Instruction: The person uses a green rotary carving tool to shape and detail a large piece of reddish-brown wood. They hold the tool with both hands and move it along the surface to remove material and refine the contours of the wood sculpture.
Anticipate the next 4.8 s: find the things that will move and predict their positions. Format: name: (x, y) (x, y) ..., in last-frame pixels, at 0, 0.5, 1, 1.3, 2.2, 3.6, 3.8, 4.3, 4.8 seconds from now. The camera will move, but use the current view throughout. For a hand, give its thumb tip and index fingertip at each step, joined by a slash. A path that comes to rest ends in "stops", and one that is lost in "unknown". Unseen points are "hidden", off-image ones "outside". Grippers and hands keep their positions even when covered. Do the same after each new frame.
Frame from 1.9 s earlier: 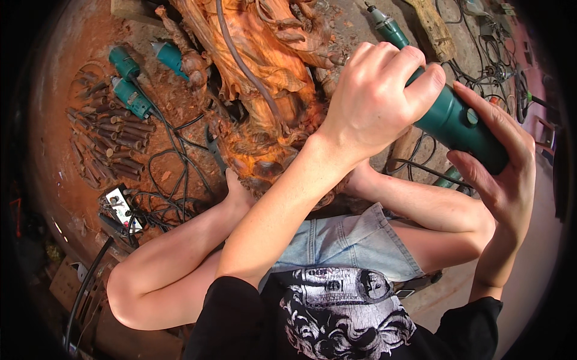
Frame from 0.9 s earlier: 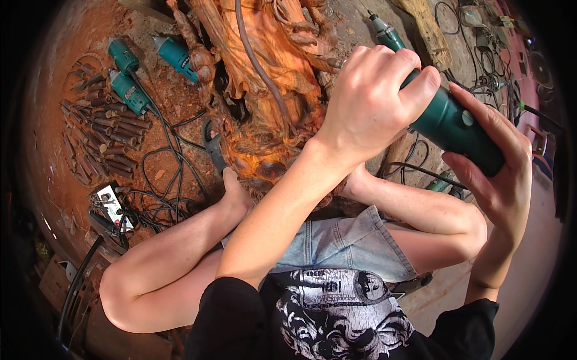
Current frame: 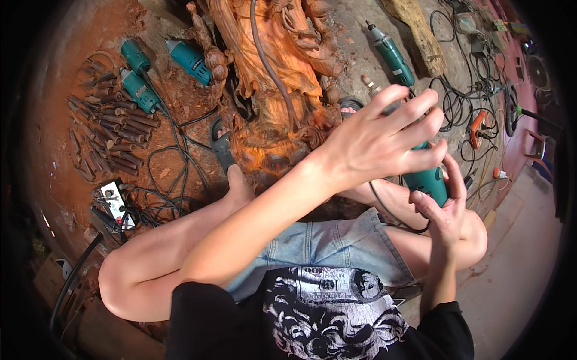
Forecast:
green rotary carving tool: (417, 162) (423, 139) (406, 148) (397, 154) (379, 129) (391, 131) (394, 132) (394, 132) (387, 128)
left hand: (410, 145)/(431, 140) (329, 173)/(337, 163) (372, 169)/(388, 164) (385, 136)/(398, 129) (367, 117)/(383, 109) (385, 122)/(388, 116) (387, 122)/(390, 117) (386, 122)/(390, 115) (371, 120)/(389, 108)
right hand: (411, 196)/(431, 146) (421, 176)/(435, 139) (405, 178)/(420, 142) (393, 181)/(410, 140) (378, 157)/(391, 117) (390, 163)/(409, 119) (393, 164)/(412, 118) (395, 163)/(412, 118) (387, 160)/(404, 117)

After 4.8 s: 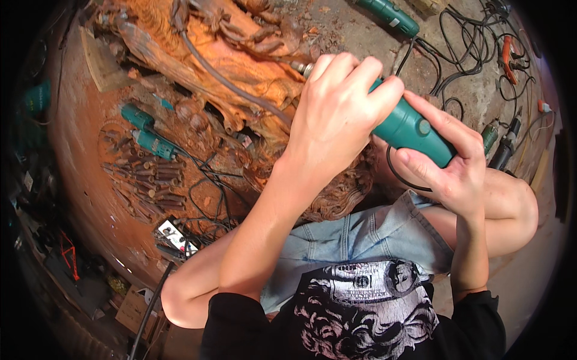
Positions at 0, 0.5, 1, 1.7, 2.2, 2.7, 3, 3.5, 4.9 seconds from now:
green rotary carving tool: (389, 113) (380, 114) (413, 167) (429, 194) (476, 151) (470, 153) (477, 166) (473, 165) (463, 138)
reddish-brown wood sculpture: (248, 88) (248, 88) (248, 88) (248, 88) (248, 88) (244, 78) (241, 81) (226, 86) (216, 88)
left hand: (371, 105)/(386, 86) (364, 105)/(380, 86) (406, 153)/(423, 135) (431, 183)/(446, 172) (182, 111)/(178, 104) (206, 119)/(238, 96) (211, 120)/(234, 100) (205, 130)/(221, 117) (203, 172)/(197, 170)
right hand: (397, 156)/(406, 95) (390, 154)/(398, 97) (435, 249)/(441, 171) (418, 222)/(424, 177) (474, 175)/(466, 148) (462, 178)/(463, 145) (470, 192)/(463, 157) (461, 210)/(455, 158) (466, 195)/(453, 125)

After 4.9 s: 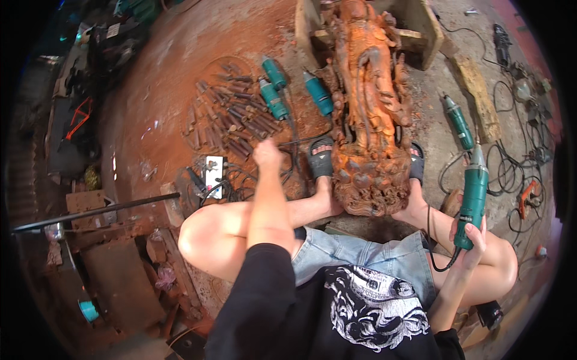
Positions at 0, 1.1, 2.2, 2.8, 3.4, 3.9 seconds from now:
green rotary carving tool: (473, 196) (449, 196) (430, 181) (436, 183) (438, 177) (441, 176)
left hand: (276, 152)/(271, 147) (447, 185)/(458, 170) (433, 169)/(439, 156) (438, 165)/(446, 152) (439, 160)/(446, 144) (438, 161)/(446, 146)
right hand: (469, 224)/(469, 194) (481, 263)/(476, 201) (442, 237)/(461, 185) (445, 235)/(460, 183) (453, 229)/(466, 178) (459, 226)/(469, 176)

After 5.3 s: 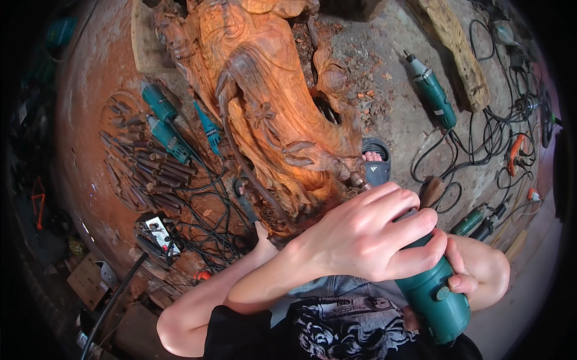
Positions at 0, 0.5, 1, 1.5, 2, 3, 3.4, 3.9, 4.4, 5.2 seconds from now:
green rotary carving tool: (420, 274) (411, 269) (438, 264) (424, 245) (429, 255) (431, 247) (432, 247) (448, 237) (449, 234) (458, 227)
left hand: (415, 250)/(434, 235) (405, 250)/(421, 238) (432, 247)/(441, 233) (422, 221)/(428, 221) (429, 223)/(431, 226) (427, 218)/(432, 221) (429, 217)/(433, 220) (441, 212)/(446, 209) (443, 204)/(448, 204) (450, 201)/(454, 197)
right hand: (440, 324)/(457, 263) (451, 305)/(427, 242) (449, 328)/(474, 263) (428, 309)/(468, 281) (425, 322)/(467, 297) (428, 311)/(475, 286) (429, 313)/(476, 288) (449, 306)/(494, 272) (452, 305)/(495, 269) (467, 300)/(511, 257)

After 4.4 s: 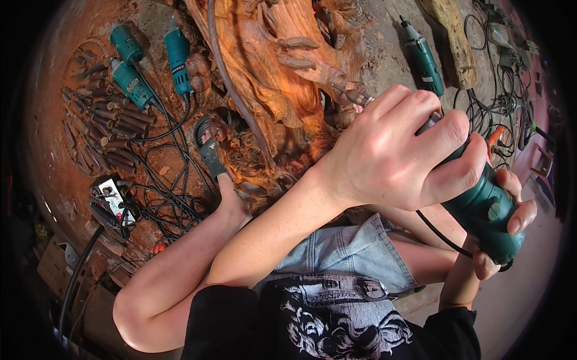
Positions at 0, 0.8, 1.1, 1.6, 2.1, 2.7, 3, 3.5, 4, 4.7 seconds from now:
green rotary carving tool: (462, 184) (469, 179) (480, 171) (484, 165) (497, 153) (499, 149) (500, 150) (501, 160) (502, 157) (491, 161)
left hand: (459, 147)/(468, 142) (465, 145)/(473, 137) (468, 137)/(470, 125) (474, 131)/(473, 118) (482, 118)/(482, 108) (485, 114)/(483, 104) (485, 114)/(483, 103) (491, 126)/(489, 112) (494, 125)/(490, 115) (479, 133)/(485, 116)
right hand: (461, 271)/(506, 228) (476, 266)/(518, 218) (491, 259)/(531, 199) (499, 265)/(538, 191) (532, 265)/(554, 143) (536, 260)/(554, 131) unknown

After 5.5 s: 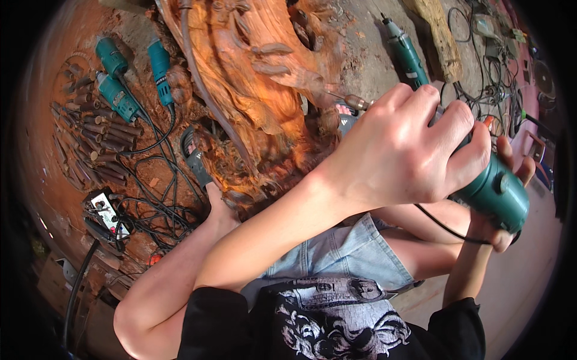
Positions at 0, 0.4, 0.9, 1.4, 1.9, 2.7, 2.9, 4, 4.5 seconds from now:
green rotary carving tool: (469, 167) (422, 184) (422, 177) (426, 178) (427, 177) (433, 187) (434, 184) (451, 187) (452, 178)
left hand: (453, 143)/(461, 129) (414, 157)/(418, 152) (414, 147)/(417, 146) (419, 151)/(422, 149) (421, 149)/(422, 147) (425, 157)/(435, 155) (425, 156)/(438, 150) (445, 159)/(460, 154) (449, 146)/(458, 144)
right hand: (485, 259)/(522, 167) (436, 266)/(472, 200) (443, 250)/(473, 183) (444, 253)/(478, 189) (445, 251)/(481, 188) (442, 259)/(481, 202) (444, 261)/(483, 204) (454, 266)/(500, 213) (458, 255)/(501, 204)

